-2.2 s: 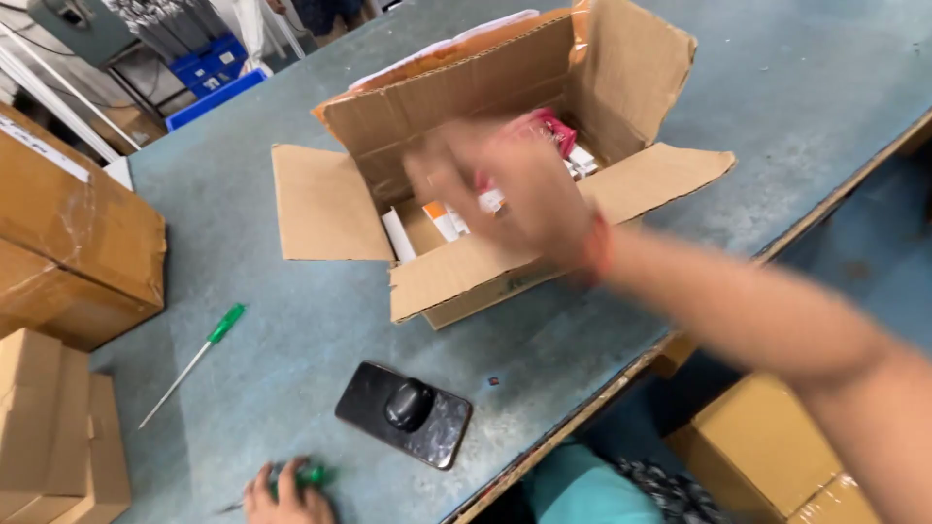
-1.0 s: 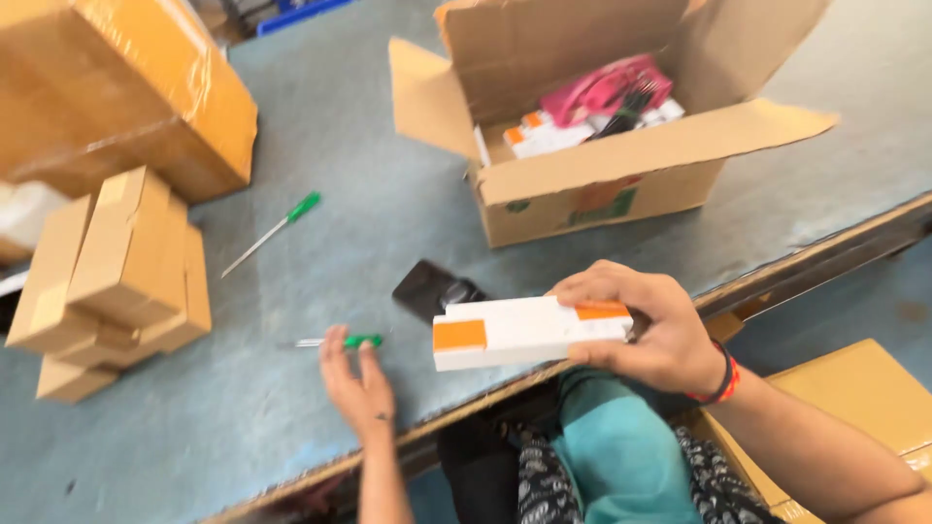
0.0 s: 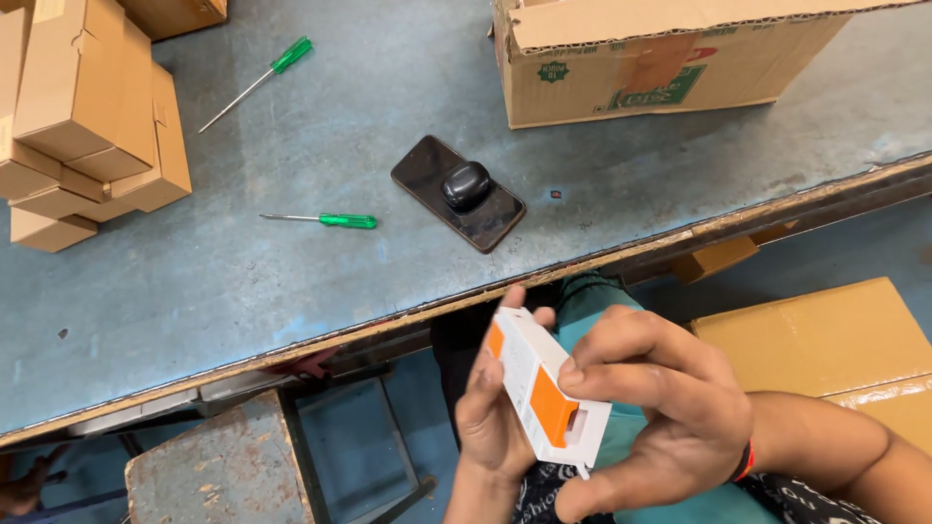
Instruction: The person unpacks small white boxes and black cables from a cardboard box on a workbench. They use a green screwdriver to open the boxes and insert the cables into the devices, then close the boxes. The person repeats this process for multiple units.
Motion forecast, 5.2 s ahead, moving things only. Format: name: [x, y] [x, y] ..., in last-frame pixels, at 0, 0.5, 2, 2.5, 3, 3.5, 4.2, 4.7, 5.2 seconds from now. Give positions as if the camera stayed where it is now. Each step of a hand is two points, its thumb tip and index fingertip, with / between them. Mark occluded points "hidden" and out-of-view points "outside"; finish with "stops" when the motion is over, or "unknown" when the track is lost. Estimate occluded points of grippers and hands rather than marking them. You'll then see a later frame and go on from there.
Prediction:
white device with orange end covers: [543, 386] [555, 387] [523, 419] [457, 293] [607, 149] [602, 156] [617, 151] [639, 110] [338, 307]
open cardboard box: [655, 44] [655, 44] [655, 44] outside outside outside outside outside [557, 7]
bundle of black cables: outside outside outside outside outside outside [685, 52] [662, 94] [634, 143]
left hand: [493, 362]/[517, 290] [504, 355]/[539, 295] [600, 440]/[510, 405] [405, 288]/[423, 264] [598, 167]/[591, 121] [595, 175]/[586, 123] [610, 184]/[592, 144] [626, 155]/[602, 119] [277, 298]/[317, 236]
right hand: [574, 518]/[573, 378] [569, 517]/[572, 369] [554, 387]/[563, 361] [720, 14]/outside [688, 105]/[719, 65] [679, 126]/[698, 88] [710, 77]/[694, 31] unknown

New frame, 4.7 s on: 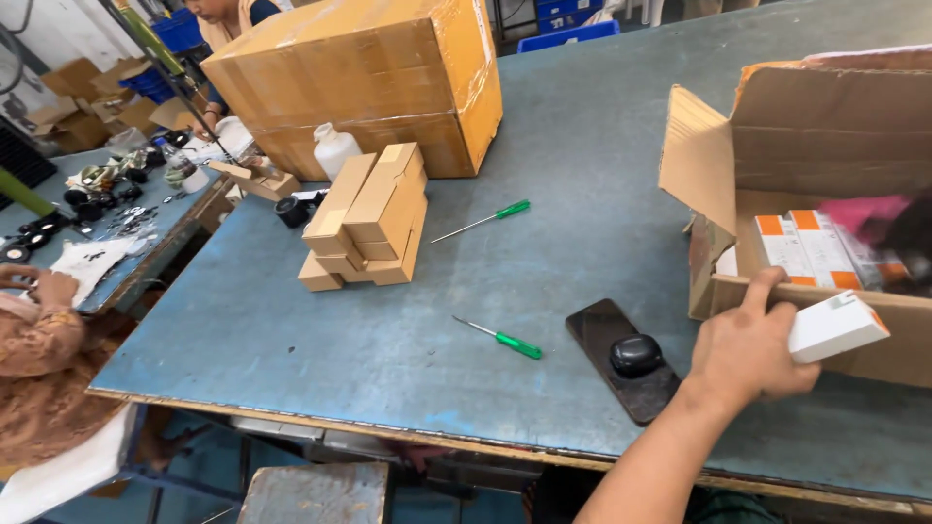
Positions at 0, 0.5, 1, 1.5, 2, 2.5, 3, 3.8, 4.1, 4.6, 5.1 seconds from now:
white device with orange end covers: [830, 329] [505, 401] [341, 514] [327, 518] [329, 516] [365, 483] [373, 482] [405, 376] [363, 385] [148, 435] [377, 365]
open cardboard box: [823, 226] [756, 225] stops
bundle of black cables: [860, 320] [821, 358] [775, 401] [718, 405] [693, 412] [635, 392] [603, 386] [633, 394] [652, 385] [670, 403] [630, 408]
left hand: [808, 365]/[786, 325] [469, 374]/[510, 339] [277, 513]/[341, 459] [260, 518]/[324, 460] [260, 516]/[326, 457] [297, 483]/[359, 429] [304, 477]/[370, 428] [404, 360]/[396, 357] [346, 388]/[334, 384] [126, 416]/[79, 450] [366, 370]/[338, 380]

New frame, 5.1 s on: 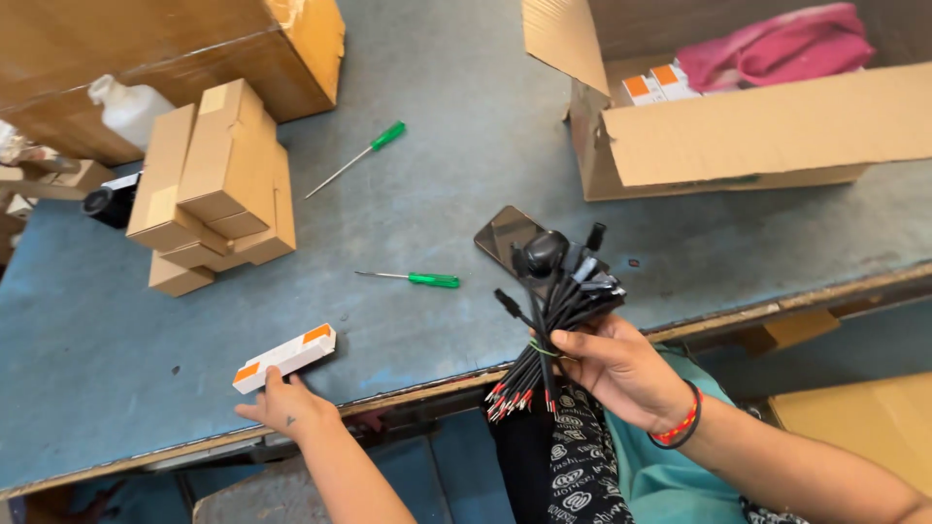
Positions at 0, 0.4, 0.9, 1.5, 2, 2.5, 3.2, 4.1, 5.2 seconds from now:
white device with orange end covers: [285, 360] [283, 365] [283, 365] [283, 365] [283, 365] [272, 403] outside outside [323, 365]
bundle of black cables: [556, 320] [558, 327] [627, 322] [630, 227] [663, 244] stops
single black connector cable: hidden [504, 364] [491, 392] [422, 416] [504, 335] [313, 277] [339, 414] [356, 395] [419, 314]
left hand: [273, 370]/[245, 392] [519, 374]/[506, 367] [473, 392]/[476, 384] [408, 423]/[410, 415] [391, 364]/[351, 339] [340, 349]/[295, 351] [256, 513]/[169, 469] [264, 510]/[189, 463] [380, 320]/[350, 319]
right hand: [564, 334]/[551, 317] [545, 373]/[536, 338] [592, 341]/[604, 320] [641, 278]/[648, 240] [508, 350]/[500, 326] [334, 289]/[334, 243] [348, 423]/[335, 386] [366, 403]/[352, 362] [427, 327]/[417, 322]

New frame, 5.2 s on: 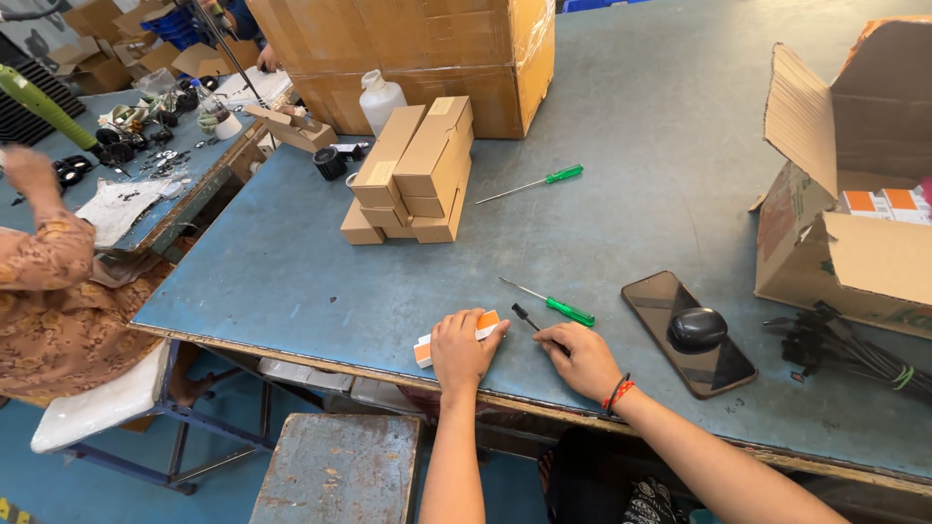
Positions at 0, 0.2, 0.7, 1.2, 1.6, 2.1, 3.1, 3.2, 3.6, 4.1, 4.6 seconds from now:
single black connector cable: [542, 332] [541, 332] [540, 334] [541, 333] [545, 326] [550, 314] [547, 321] [545, 323] stops
left hand: [506, 323]/[480, 313] [507, 323]/[480, 313] [496, 316]/[481, 313] [481, 316]/[474, 314] [479, 314]/[475, 314] [477, 315]/[473, 316] [495, 313]/[474, 315] stops
right hand: [545, 346]/[537, 339] [546, 345]/[538, 339] [545, 347]/[540, 340] [546, 345]/[543, 338] [555, 338]/[553, 318] [557, 328]/[553, 313] [555, 336]/[554, 325] stops

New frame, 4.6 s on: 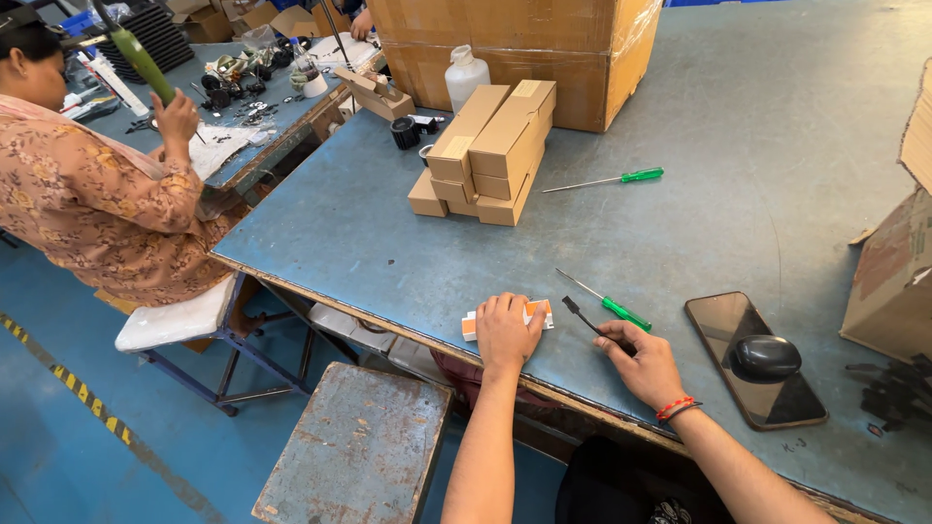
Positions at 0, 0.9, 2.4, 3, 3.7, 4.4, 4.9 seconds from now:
white device with orange end covers: [507, 319] [514, 323] [597, 365] [602, 365] [606, 370] [611, 362] [616, 358]
short green-handled screwdriver: [604, 301] [604, 301] [719, 435] [699, 420] [710, 415] [783, 438] [923, 456]
single black connector cable: [593, 326] [645, 369] [657, 360] stops
left hand: [543, 305]/[526, 303] [565, 341]/[538, 310] [647, 397]/[629, 365] [677, 411]/[632, 366] [676, 404]/[652, 371] [653, 359]/[645, 355] [639, 356]/[646, 340]
right hand: [603, 342]/[603, 329] [653, 366]/[657, 342] [729, 456]/[726, 434] [696, 428]/[702, 427] [704, 425]/[711, 423] [780, 461]/[782, 452] [902, 467]/[906, 442]

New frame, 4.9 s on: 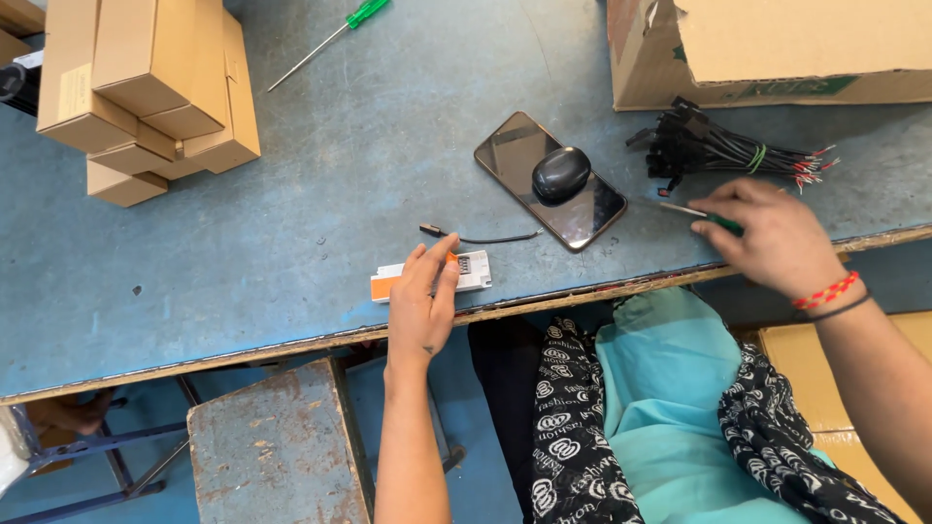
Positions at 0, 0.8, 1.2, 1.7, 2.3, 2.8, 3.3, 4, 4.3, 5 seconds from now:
white device with orange end covers: [431, 277] [425, 275] [402, 278] [402, 280] [402, 282] [405, 282] [399, 278] [401, 289] [400, 291] [405, 280]
left hand: [451, 262]/[452, 238] [437, 261]/[437, 247] [405, 264]/[407, 254] [405, 263]/[410, 253] [412, 263]/[415, 250] [438, 310]/[396, 258] [435, 286]/[388, 260] [433, 281]/[394, 272] [427, 281]/[393, 273] [440, 273]/[409, 248]
right hand: [695, 230]/[693, 206] [694, 228]/[702, 216] [690, 223]/[697, 212] [690, 224]/[699, 212] [695, 225]/[705, 215] [700, 227]/[711, 221] [696, 229]/[708, 227] stops

